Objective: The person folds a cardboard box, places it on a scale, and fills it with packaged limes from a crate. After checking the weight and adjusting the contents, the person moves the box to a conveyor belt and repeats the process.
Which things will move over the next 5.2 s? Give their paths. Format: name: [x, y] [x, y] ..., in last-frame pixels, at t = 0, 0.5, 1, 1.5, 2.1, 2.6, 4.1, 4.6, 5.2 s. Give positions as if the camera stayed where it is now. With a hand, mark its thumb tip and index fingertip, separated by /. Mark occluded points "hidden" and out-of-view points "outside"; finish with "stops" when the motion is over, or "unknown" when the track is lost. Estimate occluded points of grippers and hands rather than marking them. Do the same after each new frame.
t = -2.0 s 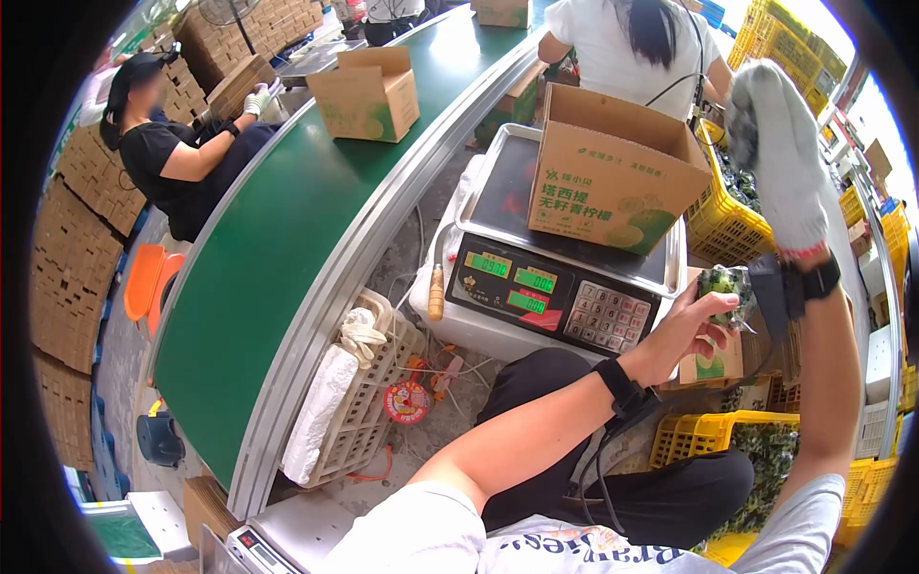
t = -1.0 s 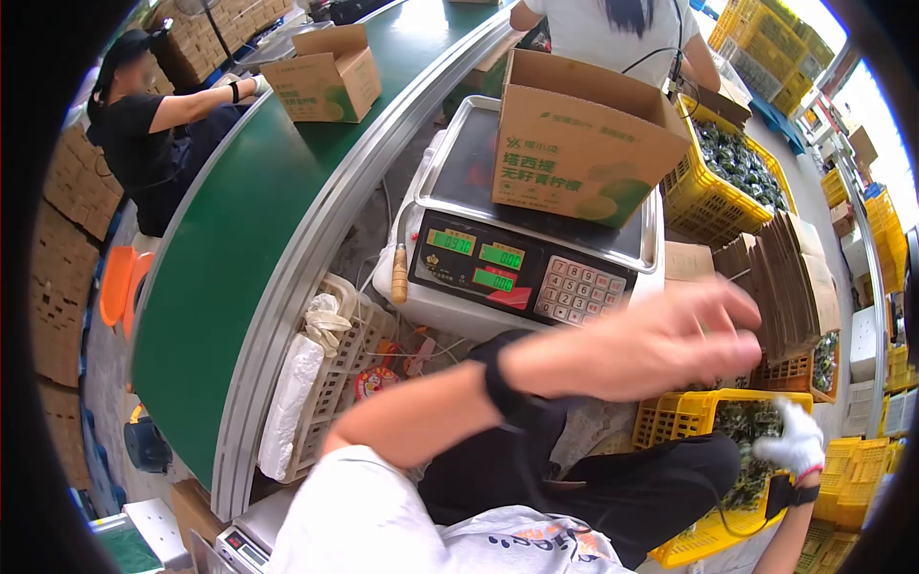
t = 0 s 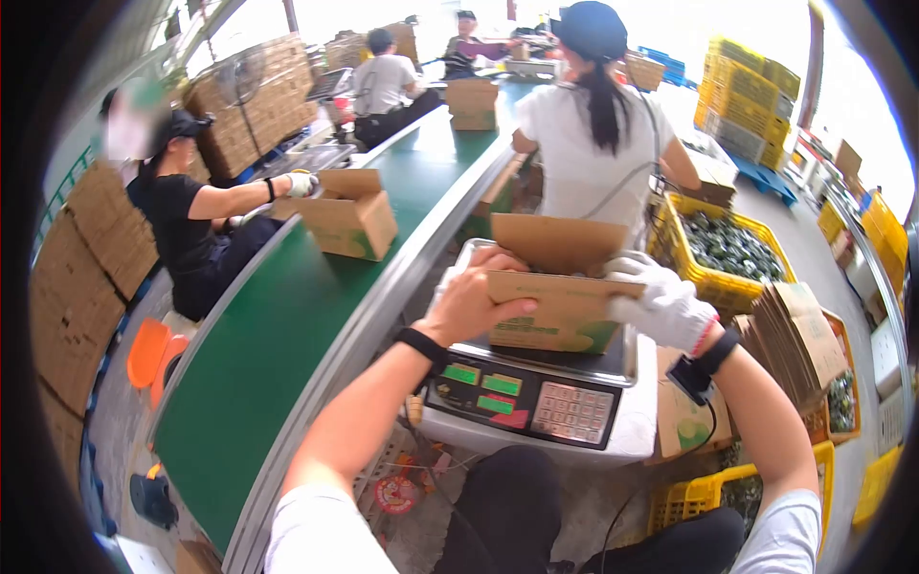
cardboard box with green print: [557, 287] [526, 288] [376, 287] [276, 287] [332, 304] stops
cardboard box with green print: [689, 409] [689, 409] [689, 409] [689, 409] [689, 409] [704, 398] [756, 397] [729, 411] [721, 410]
left hand: [534, 307]/[524, 278] [507, 318]/[495, 290] [379, 344]/[370, 324] [263, 309]/[263, 306] [565, 390]/[576, 370] [692, 451]/[686, 457] [734, 434]/[746, 399] [713, 422]/[711, 397] [710, 407]/[701, 385]
right hand: [613, 306]/[608, 290] [600, 285]/[584, 287] [477, 286]/[477, 254] [298, 294]/[332, 290] [696, 429]/[727, 416] [674, 457]/[698, 409] [767, 360]/[767, 347] [753, 370]/[774, 365] [734, 412]/[741, 412]

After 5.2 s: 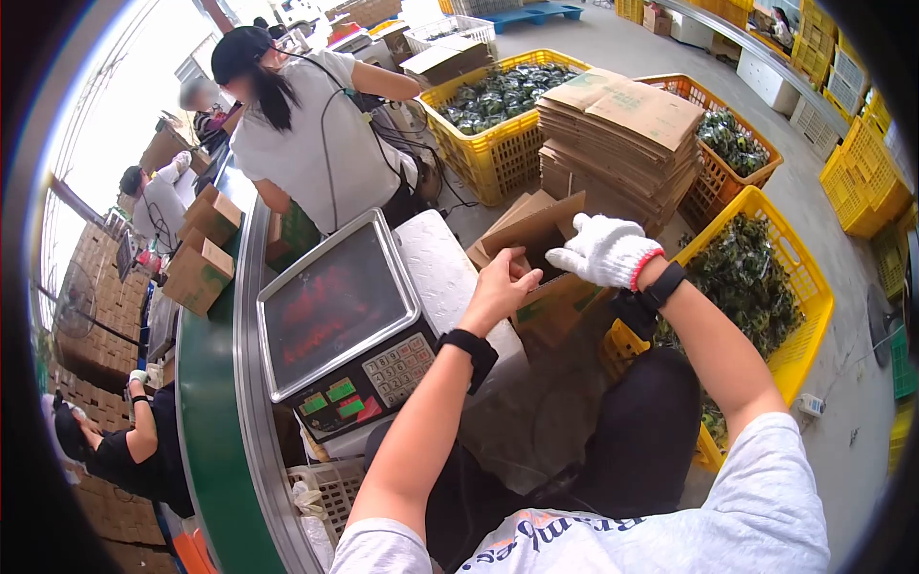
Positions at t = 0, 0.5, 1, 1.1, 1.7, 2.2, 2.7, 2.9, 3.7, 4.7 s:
cardboard box with green print: [538, 265] [541, 258] [559, 256] [568, 257] [731, 263] [735, 282] [734, 282] [735, 292] [673, 257] [640, 265]
left hand: [534, 268]/[514, 251] [542, 263]/[498, 209] [541, 269]/[524, 229] [549, 289]/[541, 226] [712, 266]/[687, 196] [728, 297]/[715, 239] [734, 291]/[707, 242] [736, 300]/[699, 255] [615, 258]/[646, 276] [566, 286]/[611, 293]
right hand: [560, 255]/[579, 245] [559, 269]/[571, 244] [705, 154]/[685, 155] [795, 161]/[769, 164] [768, 324]/[777, 332] [762, 308]/[770, 310] [746, 309]/[743, 303] [740, 342]/[734, 316] [749, 237]/[766, 228] [714, 302]/[726, 280]

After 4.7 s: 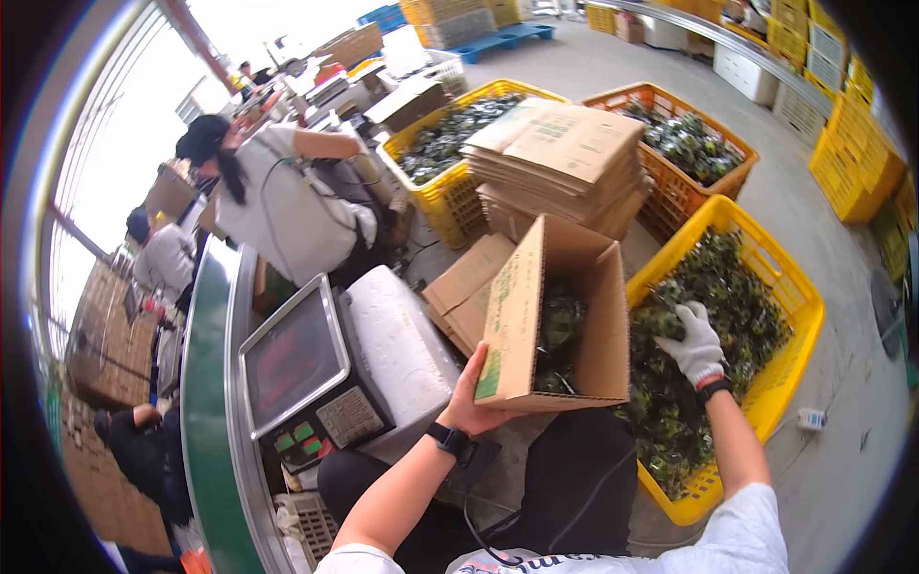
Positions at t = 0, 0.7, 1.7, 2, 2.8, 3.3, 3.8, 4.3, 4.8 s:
cardboard box with green print: [553, 316] [427, 344] [225, 379] [218, 389] [236, 369] stops
plastic-wrapped limes: hidden hidden hidden hidden hidden hidden [614, 339] [177, 343] [184, 313]
left hand: [473, 344]/[524, 346] [389, 380]/[444, 360] [237, 406]/[262, 399] [202, 387]/[198, 378] [198, 387]/[192, 374] [189, 438]/[195, 425] [346, 426]/[356, 418] [339, 411]/[354, 407] [333, 421]/[349, 418]
right hand: [666, 337]/[678, 312] [382, 278]/[382, 258] [226, 373]/[219, 356] [199, 366]/[205, 363] [276, 296]/[285, 293] [633, 342]/[662, 306] [605, 341]/[601, 307] [179, 358]/[164, 319] [172, 316]/[169, 292]

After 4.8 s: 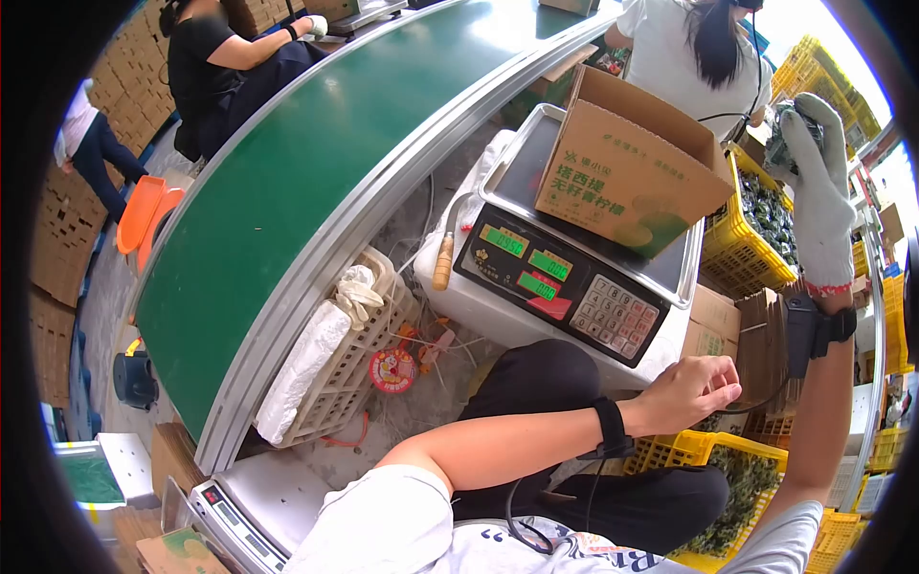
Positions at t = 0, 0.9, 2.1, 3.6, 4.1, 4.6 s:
plastic-wrapped limes: [788, 141] [757, 148] hidden hidden hidden hidden
plastic-wrapped lime: hidden hidden hidden hidden [817, 195] [787, 479]
left hand: [737, 390]/[728, 390] [736, 388]/[726, 386] [669, 241]/[679, 190] [632, 153]/[629, 144] [650, 160]/[654, 135] [628, 110]/[617, 102]
right hand: [795, 129]/[789, 100] [756, 135]/[744, 113] [676, 210]/[671, 184] [645, 164]/[653, 163] [833, 206]/[833, 169] [797, 460]/[792, 457]

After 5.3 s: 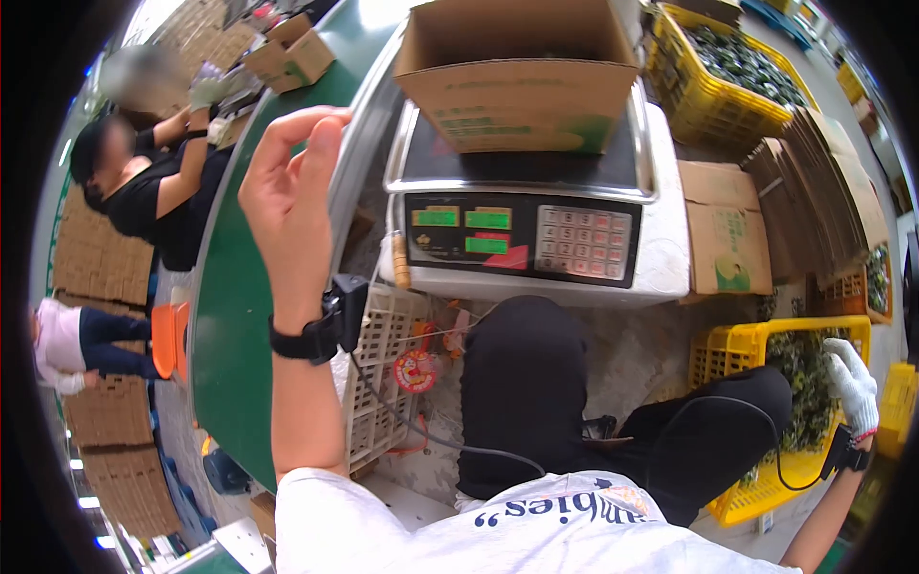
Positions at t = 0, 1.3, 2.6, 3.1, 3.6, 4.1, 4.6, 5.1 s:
cardboard box with green print: [517, 79] [517, 79] [517, 79] [508, 58] [516, 70] [544, 82] [497, 79] [219, 219]
left hand: [321, 125]/[338, 118] [406, 128]/[407, 126] [448, 45]/[408, 13] [489, 64]/[442, 34] [389, 32]/[429, 24] [458, 67]/[484, 82] [385, 91]/[422, 98] [202, 217]/[226, 202]
right hand: [838, 361]/[833, 349] [814, 440]/[814, 433] [537, 49]/[492, 32] [627, 19]/outside [573, 58]/[576, 63] [626, 63]/[609, 89] [620, 38]/[589, 43] [837, 241]/[824, 236]

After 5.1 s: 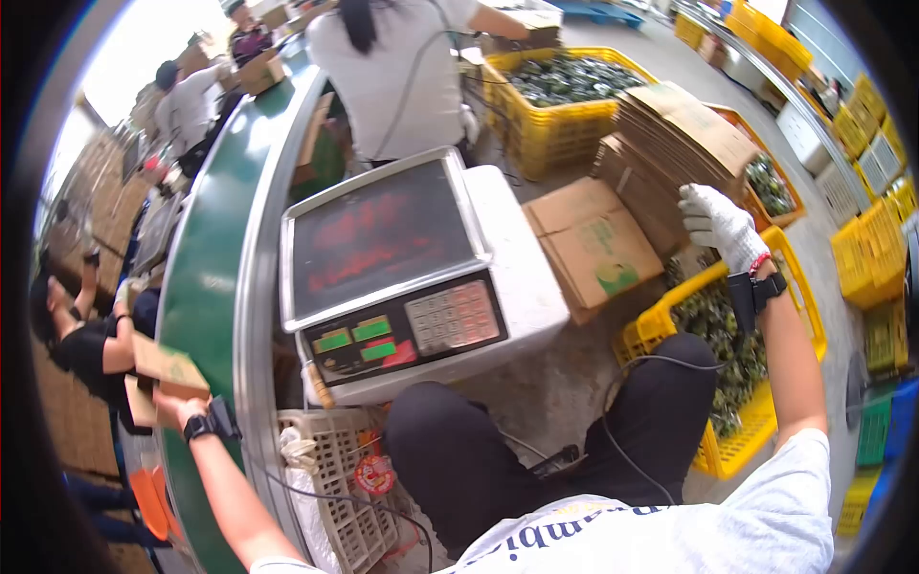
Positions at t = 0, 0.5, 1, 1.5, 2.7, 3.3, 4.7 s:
cardboard box with green print: [592, 241] [598, 239] [602, 214] [646, 216] [617, 243] [616, 223] [792, 286]
left hand: [151, 382]/[166, 365] [152, 397]/[168, 401] [607, 289]/[584, 288] [616, 251]/[615, 210] [578, 219]/[574, 211] [613, 209]/[591, 164] [785, 286]/[784, 225]
right hand: [685, 194]/[673, 196] [631, 297]/[617, 246] [633, 248]/[616, 227] [654, 213]/[663, 193] [654, 247]/[655, 234] [642, 219]/[649, 220] [762, 357]/[762, 377]

